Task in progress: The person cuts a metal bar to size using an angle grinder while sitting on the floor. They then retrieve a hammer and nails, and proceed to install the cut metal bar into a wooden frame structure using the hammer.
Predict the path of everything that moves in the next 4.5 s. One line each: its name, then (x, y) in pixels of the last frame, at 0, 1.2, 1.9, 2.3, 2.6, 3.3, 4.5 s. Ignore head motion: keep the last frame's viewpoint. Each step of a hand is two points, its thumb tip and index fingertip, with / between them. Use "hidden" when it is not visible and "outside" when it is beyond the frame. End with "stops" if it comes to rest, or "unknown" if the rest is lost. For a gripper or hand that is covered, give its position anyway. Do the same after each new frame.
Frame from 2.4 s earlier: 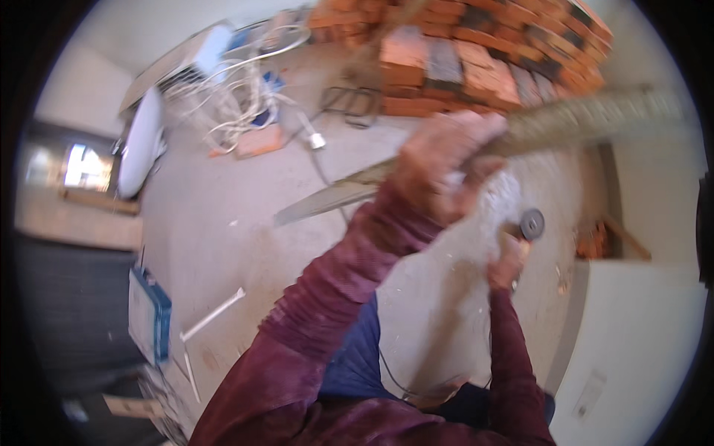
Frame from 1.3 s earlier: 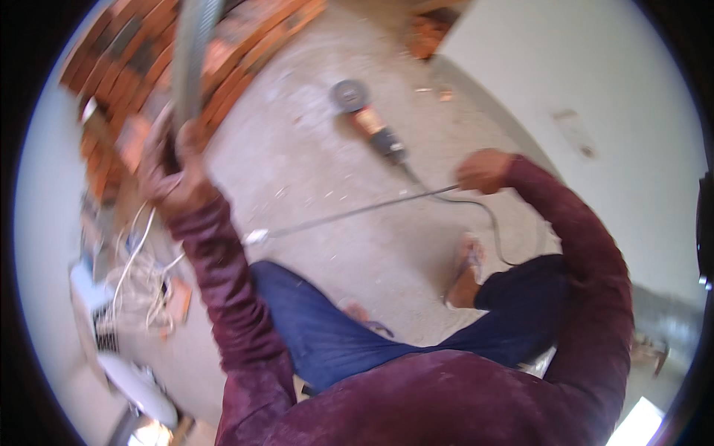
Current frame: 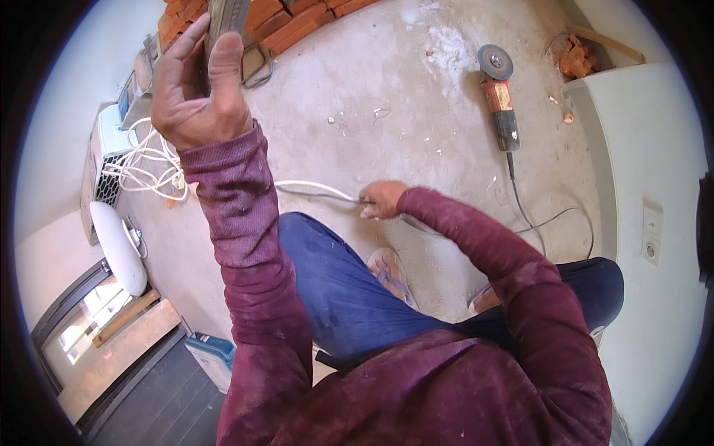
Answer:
long silver metal bar: (226, 22) outside outside outside outside outside outside
white extension cord with plug: (355, 200) (326, 197) stops
left hand: (232, 30)/(203, 21) (207, 36)/(193, 28) (219, 19)/(203, 17) outside outside outside (282, 5)/outside
right hand: (366, 212)/(366, 197) (562, 242)/(575, 232) (586, 240)/(584, 239) (637, 256)/(627, 254) (638, 252)/(630, 251) (636, 235)/(632, 232) (638, 243)/(630, 236)

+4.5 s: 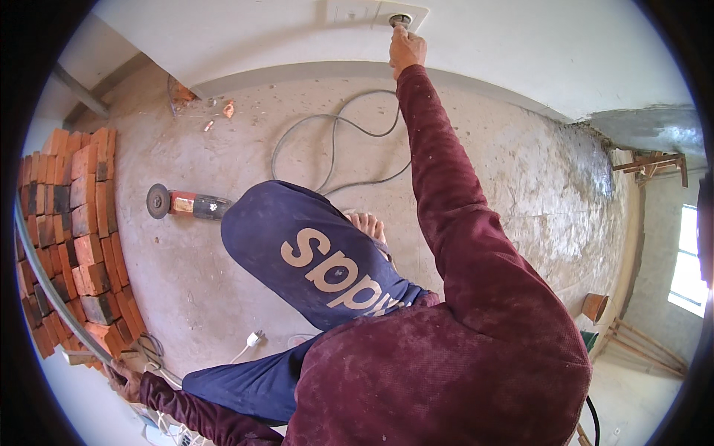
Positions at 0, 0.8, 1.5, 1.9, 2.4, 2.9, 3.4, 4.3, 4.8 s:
long silver metal bar: (56, 301) (72, 306) (125, 406) (128, 431) (147, 428) (148, 409) (157, 343) (175, 299) (182, 300)
orange brick with a dark end: hidden hidden hidden (102, 346) (106, 347) (168, 361) (189, 330) stops
left hand: (110, 361)/(105, 362) (115, 355)/(107, 355) (173, 434)/(166, 438) outside outside (182, 427)/(174, 432) (184, 367)/(174, 369) (191, 317)/(180, 316) (195, 316)/(183, 315)
right hand: (399, 30)/(389, 41) (392, 23)/(392, 31) (137, 191)/(136, 182) (113, 332)/(98, 319) (119, 352)/(102, 334) (167, 351)/(165, 336) (214, 324)/(192, 315) (232, 329)/(205, 319) (228, 329)/(203, 319)

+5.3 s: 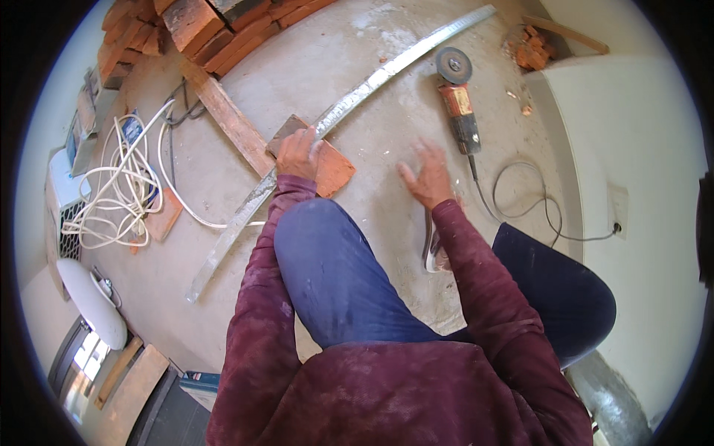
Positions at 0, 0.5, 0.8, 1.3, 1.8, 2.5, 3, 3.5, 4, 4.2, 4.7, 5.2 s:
long silver metal bar: (337, 114) (331, 115) (324, 118) (309, 132) (309, 132) (309, 132) (309, 132) (309, 132) (309, 132) (309, 132) (322, 114) (318, 116)
red and black angle grinder: (457, 103) (457, 103) (461, 101) (554, 71) (502, 113) (460, 114) (450, 123) (441, 125) (420, 114) (381, 123) (329, 178) (324, 176)
left hand: (321, 144)/(314, 127) (319, 142)/(312, 125) (306, 141)/(295, 119) (453, 108)/(460, 108) (460, 100)/(483, 89) (420, 89)/(449, 82) (403, 89)/(437, 80) (387, 84)/(420, 70) (379, 84)/(392, 111) (282, 152)/(257, 148) (275, 183)/(264, 159) (274, 184)/(267, 160)
right hand: (401, 167)/(414, 142) (441, 123)/(473, 104) (447, 119)/(468, 100) (526, 79)/(492, 57) (478, 124)/(473, 97) (445, 138)/(446, 96) (442, 145)/(440, 100) (439, 148)/(435, 102) (413, 133)/(410, 101) (383, 148)/(383, 113) (341, 199)/(339, 154) (338, 200)/(337, 157)

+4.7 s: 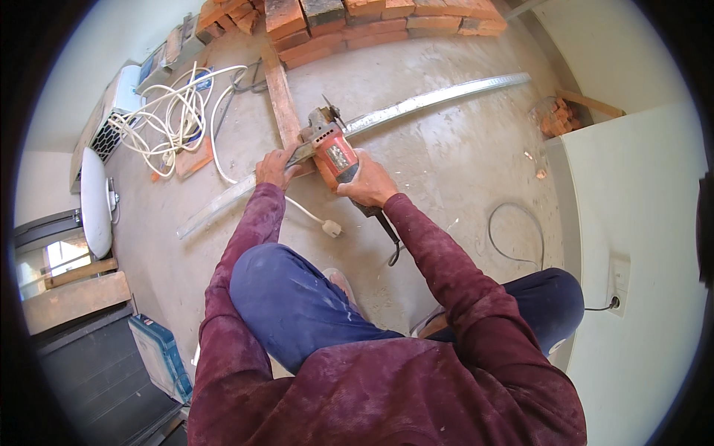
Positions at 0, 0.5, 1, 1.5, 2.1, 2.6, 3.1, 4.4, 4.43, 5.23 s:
right hand: (343, 188)/(356, 154) (340, 189)/(353, 158) (339, 186)/(352, 160) (339, 185)/(351, 153) (339, 185)/(351, 153) (338, 184)/(351, 158) (338, 184)/(348, 165) (341, 186)/(348, 175) stops

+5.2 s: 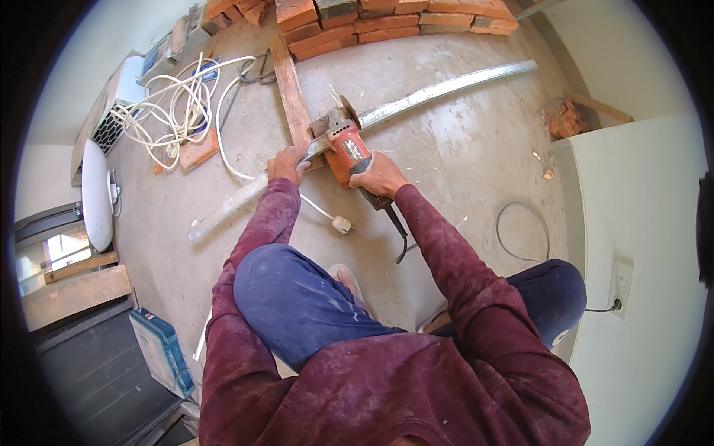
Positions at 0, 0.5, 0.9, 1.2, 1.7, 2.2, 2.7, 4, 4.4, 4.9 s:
left hand: (306, 166)/(309, 143) (306, 166)/(309, 142) (306, 166)/(308, 143) (306, 165)/(308, 142) (303, 157)/(304, 142) (300, 149)/(300, 149) stops

